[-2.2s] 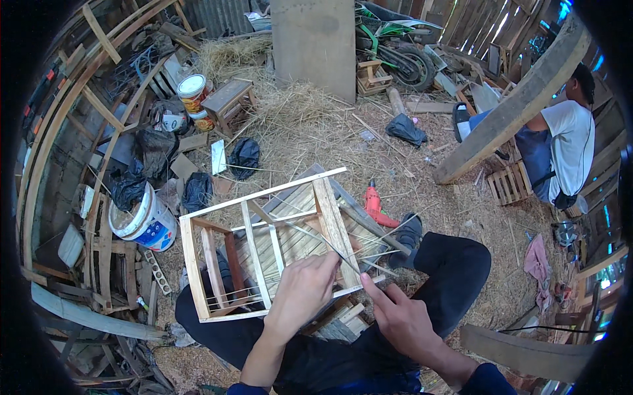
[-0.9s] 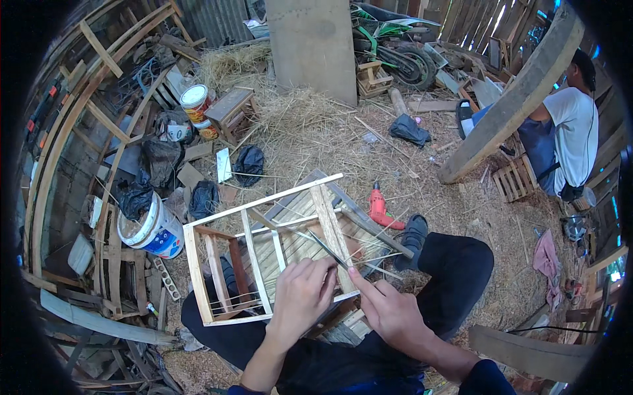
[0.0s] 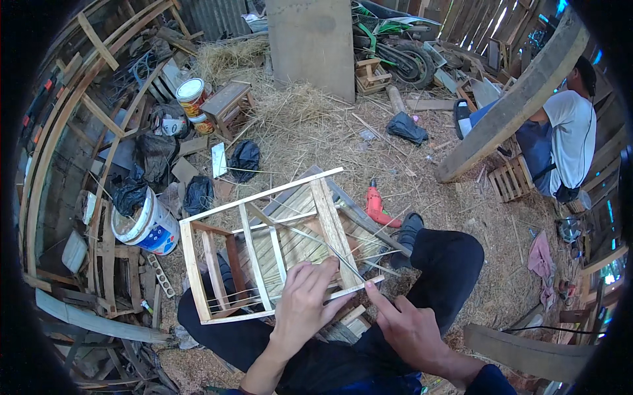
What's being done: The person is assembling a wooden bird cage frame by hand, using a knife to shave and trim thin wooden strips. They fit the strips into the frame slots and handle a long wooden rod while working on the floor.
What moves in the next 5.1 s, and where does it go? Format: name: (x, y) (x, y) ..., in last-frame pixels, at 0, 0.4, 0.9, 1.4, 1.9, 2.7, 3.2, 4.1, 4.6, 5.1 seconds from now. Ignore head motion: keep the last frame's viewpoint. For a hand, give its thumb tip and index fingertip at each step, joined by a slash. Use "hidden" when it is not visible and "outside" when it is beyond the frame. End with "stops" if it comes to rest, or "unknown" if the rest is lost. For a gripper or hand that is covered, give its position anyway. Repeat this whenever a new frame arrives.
black-handled knife: (363, 280) (361, 279) (346, 257) (354, 270) (365, 281) (359, 267) (349, 256) (352, 233) (345, 239) (356, 244)
thin wooden strip: (342, 260) (339, 256) (337, 255) (340, 260) (343, 257) (341, 252) (339, 256) (326, 265) (338, 264) (340, 262)
left hand: (349, 298)/(335, 262) (349, 295)/(336, 262) (348, 291)/(334, 257) (347, 294)/(336, 266) (352, 290)/(339, 262) (348, 279)/(337, 257) (349, 281)/(337, 261) (329, 267)/(328, 259) (338, 271)/(337, 262) (338, 268)/(335, 259)
right hand: (379, 321)/(367, 285) (375, 318)/(362, 283) (361, 296)/(350, 259) (369, 304)/(358, 272) (377, 317)/(369, 283) (370, 306)/(364, 268) (364, 285)/(355, 255) (363, 258)/(368, 245) (345, 266)/(356, 249) (348, 261)/(365, 253)

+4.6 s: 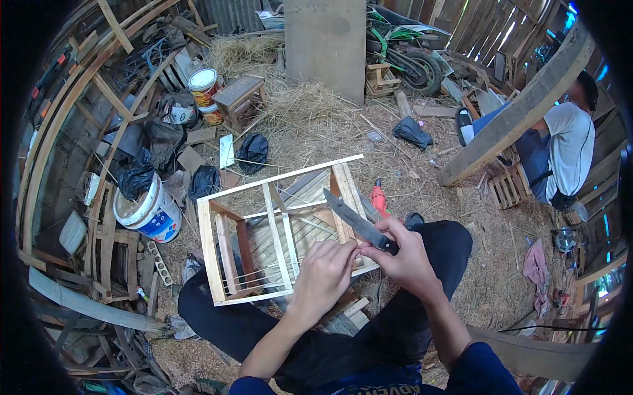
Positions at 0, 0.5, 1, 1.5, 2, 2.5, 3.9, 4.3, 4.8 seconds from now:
black-handled knife: (362, 224) (371, 230) (386, 222) (362, 246) (363, 248) (374, 239) (378, 240) (370, 244) (356, 242)
right hand: (361, 250)/(372, 235) (363, 246)/(379, 239) (381, 242)/(388, 230) (370, 279)/(371, 251) (372, 279)/(369, 253) (385, 274)/(385, 244) (389, 277)/(385, 247) (378, 280)/(377, 250) (360, 276)/(359, 248)

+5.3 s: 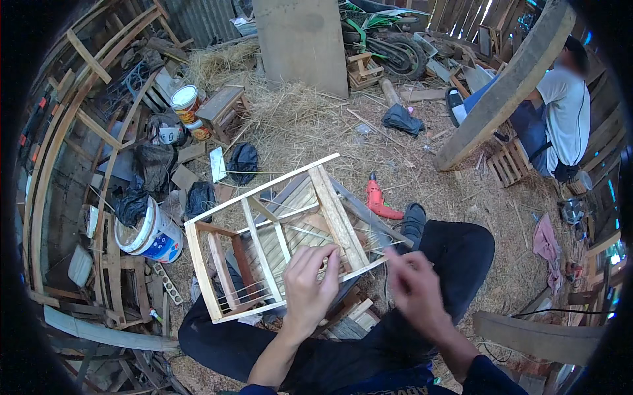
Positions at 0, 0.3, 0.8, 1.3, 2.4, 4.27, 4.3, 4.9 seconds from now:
black-handled knife: (384, 243) (365, 250) (350, 257) (396, 242) (379, 219) (365, 211) stops
left hand: (337, 258)/(335, 250) (337, 258)/(335, 250) (338, 260)/(335, 254) (337, 251)/(335, 247) (337, 250)/(337, 243) (329, 269)/(339, 252) stops
right hand: (392, 279)/(386, 250) (373, 282)/(368, 254) (364, 292)/(355, 262) (401, 269)/(399, 244) (363, 232)/(374, 211) (352, 254)/(368, 223) stops

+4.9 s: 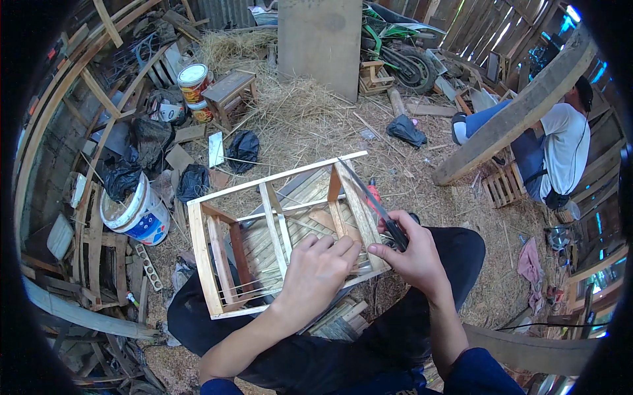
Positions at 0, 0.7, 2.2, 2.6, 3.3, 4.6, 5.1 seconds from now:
black-handled knife: (381, 210) (378, 211) (360, 220) (358, 220) (357, 221) (363, 222) (363, 222)
thin wooden strip: (358, 252) (358, 252) (351, 253) (351, 253) (349, 254) (321, 259) (312, 260)
left hand: (342, 267)/(354, 249) (340, 266)/(354, 247) (351, 256)/(356, 256) (352, 254)/(353, 256) (350, 255)/(349, 255) (314, 272)/(313, 265) (305, 273)/(305, 270)

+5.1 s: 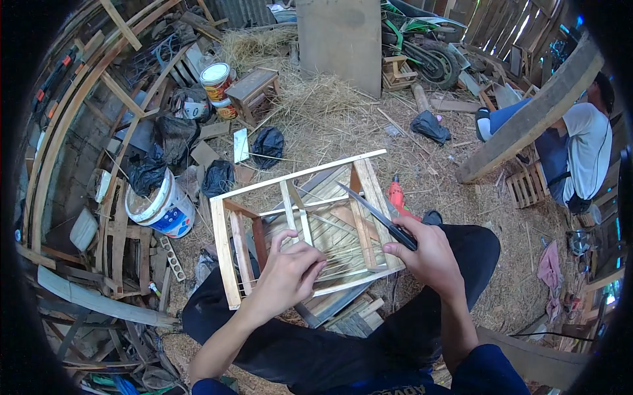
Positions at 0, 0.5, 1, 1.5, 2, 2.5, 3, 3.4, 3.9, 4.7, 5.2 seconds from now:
wooden bird cage frame: (307, 229) (305, 228) (308, 229) (309, 228) (327, 222) (328, 223) (304, 228) (293, 235) stops
black-handled knife: (383, 219) (380, 219) (383, 219) (389, 221) (403, 209) (378, 222) (373, 220) (367, 219) stops
thin wooden strip: (329, 256) (340, 256) (327, 257) (350, 254) (362, 239) (358, 243) (311, 257) (319, 259) (251, 278) stops
left hand: (321, 268)/(321, 265) (333, 267)/(333, 265) (323, 270)/(322, 261) (346, 266)/(348, 255) (366, 248)/(365, 228) (359, 250)/(358, 232) (290, 256)/(289, 234) (226, 247)/(233, 234) (232, 255)/(238, 241) stops
right hand: (382, 249)/(396, 224) (380, 250)/(392, 223) (383, 250)/(394, 223) (392, 246)/(397, 221) (411, 233)/(413, 213) (390, 244)/(391, 225) (391, 220)/(390, 198) (248, 277)/(245, 260) (253, 280)/(253, 275) stops

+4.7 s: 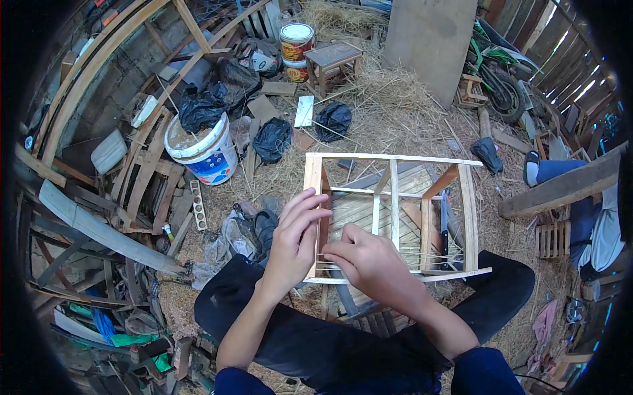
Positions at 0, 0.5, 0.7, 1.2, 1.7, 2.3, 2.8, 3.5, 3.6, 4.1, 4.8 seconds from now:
thin wooden strip: (324, 254) (324, 254) (324, 254) (328, 255) (323, 255) (404, 244) (427, 246) stops
left hand: (313, 223)/(327, 214) (313, 225)/(328, 215) (313, 225)/(331, 212) (313, 225)/(328, 212) (315, 226)/(330, 212) (369, 251)/(370, 239) (418, 255)/(419, 245) (418, 263)/(427, 254) stops
right hand: (332, 260)/(328, 252) (329, 259)/(327, 254) (325, 258)/(325, 253) (331, 258)/(334, 253) (325, 261)/(328, 254) (445, 253)/(449, 244) (438, 253)/(440, 248) (441, 264)/(438, 254) (444, 264)/(440, 255) (458, 243)/(455, 228) (441, 258)/(445, 246)

